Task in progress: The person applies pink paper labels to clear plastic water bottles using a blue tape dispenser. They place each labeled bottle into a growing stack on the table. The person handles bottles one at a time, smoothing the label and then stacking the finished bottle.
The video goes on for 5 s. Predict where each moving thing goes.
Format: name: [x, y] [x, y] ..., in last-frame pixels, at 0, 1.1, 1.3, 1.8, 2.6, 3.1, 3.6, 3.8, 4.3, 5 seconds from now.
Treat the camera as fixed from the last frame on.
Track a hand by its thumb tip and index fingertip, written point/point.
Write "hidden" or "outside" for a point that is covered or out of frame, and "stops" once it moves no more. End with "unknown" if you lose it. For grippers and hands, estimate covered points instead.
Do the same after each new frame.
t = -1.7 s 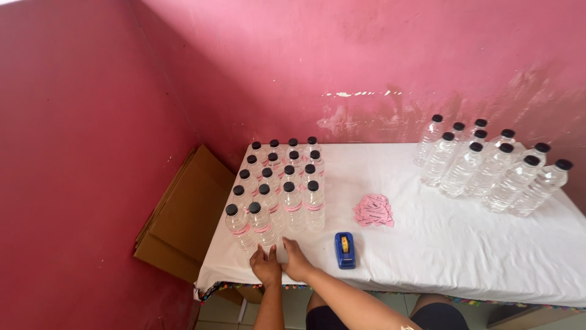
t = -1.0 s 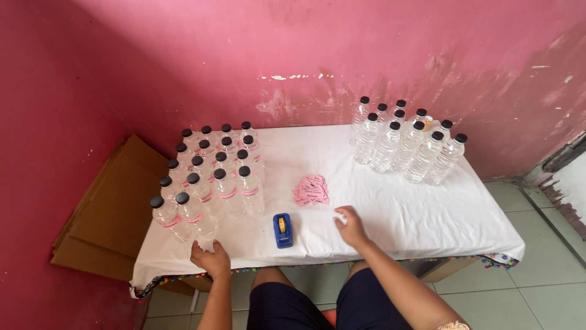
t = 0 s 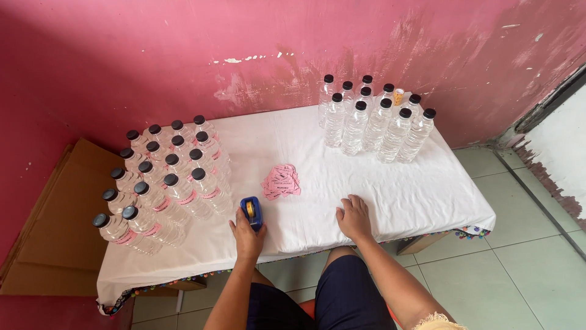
pink paper label: hidden [287, 187] [284, 184] [287, 188] [289, 211] [283, 217] [286, 216] [286, 217] [292, 213] [292, 213]
right hand: [338, 208]/[342, 201] [297, 188]/[297, 181] [292, 189]/[294, 181] [299, 186]/[299, 183] [293, 217]/[294, 199] [282, 233]/[282, 216] [287, 237]/[288, 218] [287, 237]/[288, 218] [273, 230]/[272, 220] [256, 218]/[257, 216]

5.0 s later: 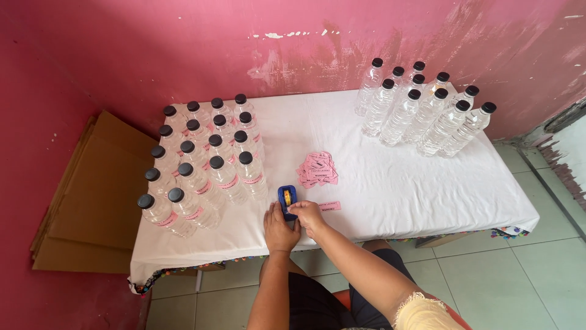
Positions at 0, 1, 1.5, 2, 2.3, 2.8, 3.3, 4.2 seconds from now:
right hand: [288, 208]/[288, 206] [287, 206]/[289, 206] [289, 209]/[290, 210] [291, 213]/[292, 214] [291, 217]/[292, 218] [291, 221]/[292, 220] [292, 228]/[292, 228] [298, 230]/[297, 231]

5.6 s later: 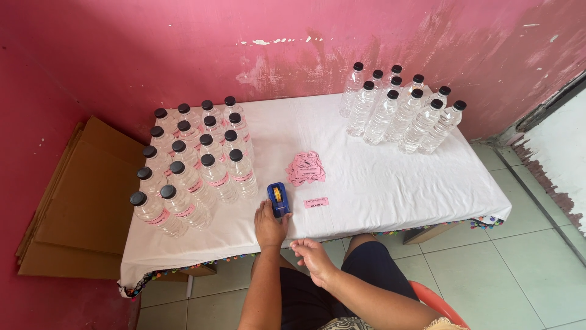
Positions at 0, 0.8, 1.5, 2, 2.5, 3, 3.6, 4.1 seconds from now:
strip of clear tape: [289, 231] [286, 236] [286, 238] [292, 234] [307, 231] [311, 232] [316, 231] [319, 227]
left hand: [290, 212]/[268, 199] [285, 211]/[280, 218] [282, 216]/[279, 222] [276, 219]/[274, 218] [287, 218]/[274, 210] [286, 218]/[285, 210] [295, 221]/[292, 218] [298, 221]/[296, 221]
right hand: [294, 246]/[291, 246] [291, 254]/[290, 252] [292, 255]/[293, 256] [304, 246]/[306, 245] [323, 246]/[323, 242] [336, 243]/[338, 241] [337, 243]/[340, 241] [341, 235]/[342, 233]

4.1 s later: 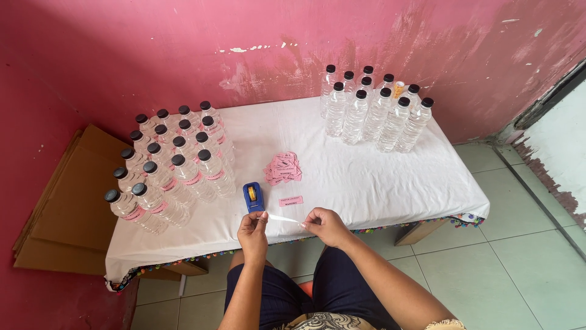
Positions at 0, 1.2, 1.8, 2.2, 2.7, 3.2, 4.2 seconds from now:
strip of clear tape: [284, 219] [291, 199] stops
left hand: [265, 213]/[263, 214] [275, 201]/[271, 202] stops
right hand: [304, 226]/[306, 225] [308, 200]/[308, 200] [307, 194]/[307, 194] stops

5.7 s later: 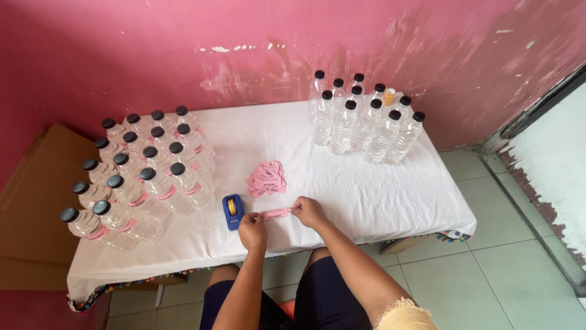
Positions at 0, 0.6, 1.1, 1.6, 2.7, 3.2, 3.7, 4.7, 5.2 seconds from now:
pink paper label: [276, 214] [290, 213] [312, 238] [295, 226] [386, 158] [397, 110] [410, 135] [295, 194] [318, 219]
clear water bottle with black cap: [405, 139] [405, 139] [405, 139] [405, 139] [405, 139] [403, 142] [410, 150] [292, 222] [290, 231]
strip of clear tape: [276, 213] [290, 214] [313, 240] [295, 227] [387, 158] [397, 110] [410, 135] [295, 194] [315, 219]
left hand: [261, 215]/[260, 217] [276, 211]/[275, 213] [298, 226]/[298, 226] [277, 219]/[275, 222] [317, 209]/[312, 206] [331, 215]/[330, 217] [328, 220]/[328, 221] [305, 221]/[286, 200] [276, 215]/[276, 194]
right hand: [291, 211]/[294, 211] [305, 214]/[310, 214] [300, 229]/[299, 219] [305, 231]/[308, 237] [392, 170]/[391, 171] [404, 119]/[403, 120] [418, 139]/[418, 138] [304, 205]/[303, 204] [324, 214]/[321, 221]

